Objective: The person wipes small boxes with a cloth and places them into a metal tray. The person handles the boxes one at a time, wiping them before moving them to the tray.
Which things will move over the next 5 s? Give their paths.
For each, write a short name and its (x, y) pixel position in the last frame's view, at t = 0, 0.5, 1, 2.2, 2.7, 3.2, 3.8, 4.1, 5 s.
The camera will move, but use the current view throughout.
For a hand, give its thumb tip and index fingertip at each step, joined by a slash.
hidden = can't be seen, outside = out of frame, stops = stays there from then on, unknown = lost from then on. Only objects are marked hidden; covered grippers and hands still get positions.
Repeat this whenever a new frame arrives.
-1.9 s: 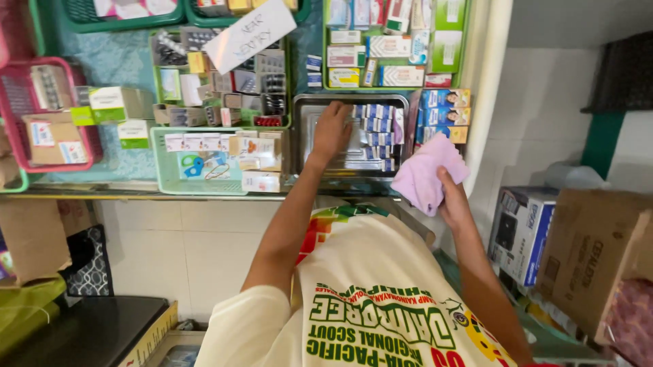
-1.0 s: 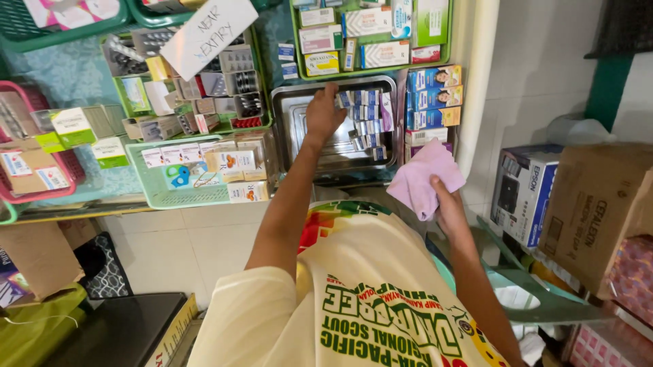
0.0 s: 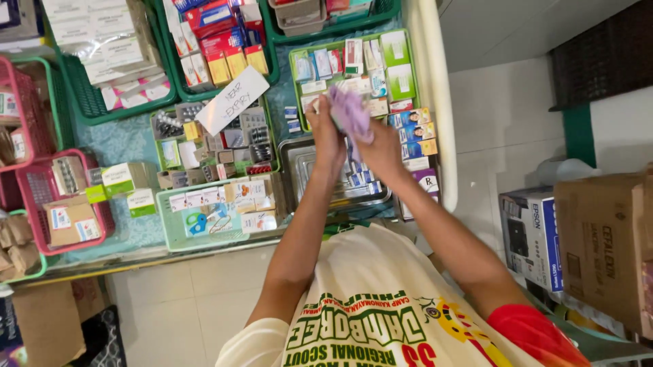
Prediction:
lilac cleaning cloth: (350, 114) (365, 104) (376, 110) (379, 108) (376, 175) (389, 168) (389, 163) (391, 168) (385, 112)
small blue and white medicine box: (324, 106) (343, 114) (351, 118) (363, 140) (287, 110) (288, 97) stops
small blue and white medicine box: hidden hidden hidden hidden (351, 141) (351, 141) (351, 141) (350, 139) (351, 99)
left hand: (321, 95)/(318, 96) (323, 100)/(338, 90) (331, 108)/(343, 95) (361, 143)/(362, 120) (297, 115)/(278, 105) (286, 103)/(283, 88) (355, 137)/(348, 121) (353, 143)/(351, 131) (327, 89)/(335, 83)
right hand: (354, 133)/(353, 123) (356, 120)/(360, 123) (368, 122)/(369, 125) (371, 113)/(384, 105) (372, 164)/(381, 163) (386, 157)/(396, 164) (385, 155)/(393, 162) (389, 162)/(398, 171) (373, 130)/(378, 126)

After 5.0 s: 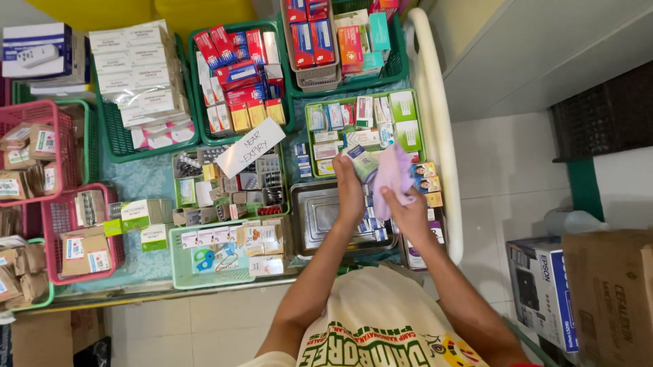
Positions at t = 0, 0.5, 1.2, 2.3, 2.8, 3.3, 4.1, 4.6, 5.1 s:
lilac cleaning cloth: (394, 178) (365, 194) (375, 167) (368, 178) (376, 196) (383, 190) (384, 202) (396, 207) (396, 196)
small blue and white medicine box: (362, 163) (364, 162) (383, 193) hidden hidden (357, 181) (360, 181) (302, 149) (298, 131)
left hand: (341, 157)/(348, 150) (346, 158)/(357, 152) (368, 172)/(383, 170) (353, 170)/(359, 167) (358, 170)/(361, 169) (368, 178)/(354, 171) (373, 187)/(359, 169) (307, 160)/(297, 141) (292, 138)/(296, 123)
right hand: (382, 194)/(386, 190) (360, 210)/(358, 193) (380, 180)/(376, 161) (367, 184)/(368, 183) (375, 203)/(372, 198) (375, 202)/(377, 200) (378, 197)/(384, 189) (400, 196)/(403, 198) (397, 190)/(403, 192)

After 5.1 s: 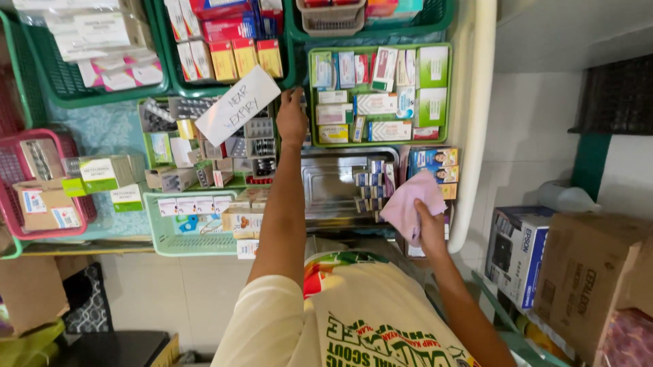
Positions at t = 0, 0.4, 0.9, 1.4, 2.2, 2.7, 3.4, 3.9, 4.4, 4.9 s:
lilac cleaning cloth: (412, 204) (407, 200) (416, 202) (419, 213) (432, 197) (435, 207) (393, 247) (404, 232) (438, 214) (427, 233)
small blue and white medicine box: (361, 179) (361, 179) (361, 179) (350, 154) (405, 188) (397, 195) (381, 185) (392, 191) (399, 235) (397, 240)
left hand: (294, 108)/(300, 89) (299, 112)/(298, 90) (355, 186)/(361, 165) (354, 161)/(350, 146) (391, 182)/(406, 168) (396, 181)/(405, 175) (361, 187)/(384, 175) (375, 192)/(390, 189) (374, 237)/(400, 208) (406, 266)/(393, 220)
right hand: (415, 201)/(421, 197) (407, 196)/(413, 194) (417, 199)/(428, 193) (419, 211)/(431, 204) (435, 208)/(432, 208) (420, 220)/(422, 215) (390, 259)/(389, 251) (398, 246)/(401, 235) (422, 230)/(415, 228) (427, 229)/(432, 217)

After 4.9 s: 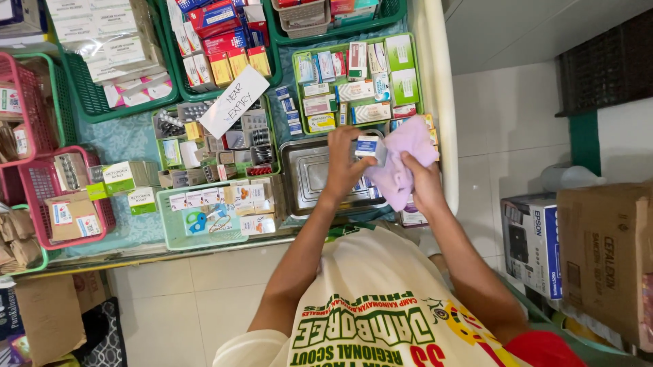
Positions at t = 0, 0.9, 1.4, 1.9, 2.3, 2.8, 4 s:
lilac cleaning cloth: (403, 160) (403, 157) (403, 156) (401, 158) (401, 156) (406, 173) (366, 152)
small blue and white medicine box: (369, 150) (307, 139) (282, 106) (284, 101) (280, 105) stops
small blue and white medicine box: hidden (367, 144) (367, 144) (367, 144) (367, 144) (365, 144) (356, 118)
left hand: (378, 167)/(365, 134) (318, 137)/(301, 140) (289, 105)/(272, 112) (288, 104)/(279, 107) (310, 113)/(309, 104) (371, 147)/(363, 139) (333, 107)/(350, 98)
right hand: (401, 153)/(407, 148) (399, 153)/(405, 152) (399, 155)/(409, 153) (397, 156)/(406, 156) (398, 157)/(407, 153) (405, 174)/(413, 172) (357, 168)/(355, 155)

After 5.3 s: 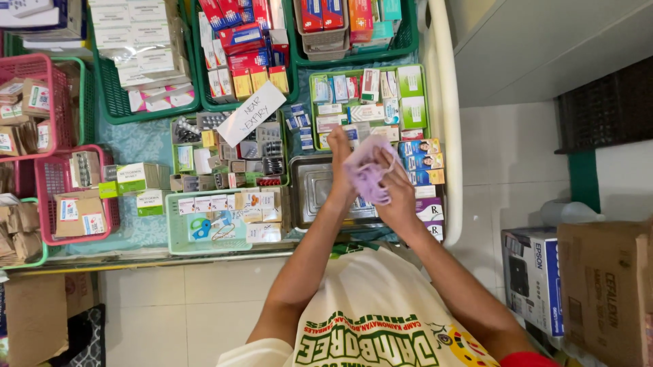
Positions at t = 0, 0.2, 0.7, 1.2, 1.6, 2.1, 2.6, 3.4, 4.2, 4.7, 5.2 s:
lilac cleaning cloth: (368, 169) (373, 145) (370, 169) (390, 144) (398, 162) (386, 150) (396, 128) (388, 157) (419, 153) (400, 167) (409, 181)
small blue and white medicine box: (355, 136) (357, 134) (363, 131) (361, 139) (379, 132) (363, 154) (374, 149) (358, 149) (374, 149) (325, 159) (295, 136)
left hand: (339, 124)/(349, 124) (358, 130)/(364, 130) (357, 127)/(363, 128) (350, 128)/(361, 114) (374, 140)/(375, 116) (388, 166)/(369, 138) (385, 161)/(376, 134) (367, 149)/(360, 139) (381, 158)/(373, 136) (336, 163)/(322, 153) (302, 143)/(285, 141)
right hand: (364, 178)/(365, 168) (366, 152)/(374, 150) (360, 179)/(365, 164) (374, 155)/(378, 157) (389, 172)/(391, 165) (391, 157)/(387, 152) (392, 145)/(392, 134) (381, 167)/(382, 157) (410, 163)/(416, 155) (397, 172)/(400, 170) (407, 186)/(410, 182)

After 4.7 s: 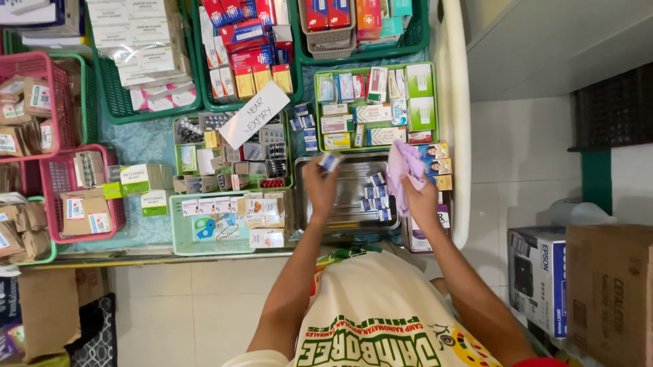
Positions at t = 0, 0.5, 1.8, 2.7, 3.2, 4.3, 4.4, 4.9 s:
lilac cleaning cloth: (405, 173) (414, 187) (411, 182) (433, 155) (427, 115) (400, 138) (385, 158) (382, 166)
small blue and white medicine box: (329, 163) (299, 137) (293, 130) stops
small blue and white medicine box: (377, 179) (377, 179) (372, 175) (383, 119) (408, 92) (380, 143) (381, 127) (374, 125)
left hand: (339, 168)/(325, 157) (306, 143)/(289, 141) (380, 184)/(374, 171) (377, 131)/(375, 115) (371, 82)/(403, 77) (361, 113)/(376, 101) (363, 114)/(375, 101) (354, 116)/(357, 111)
right hand: (401, 179)/(404, 176) (412, 192)/(415, 188) (409, 188)/(416, 182) (433, 159)/(441, 155) (408, 118)/(421, 100) (402, 147)/(403, 124) (386, 170)/(389, 151) (384, 172)/(388, 171)

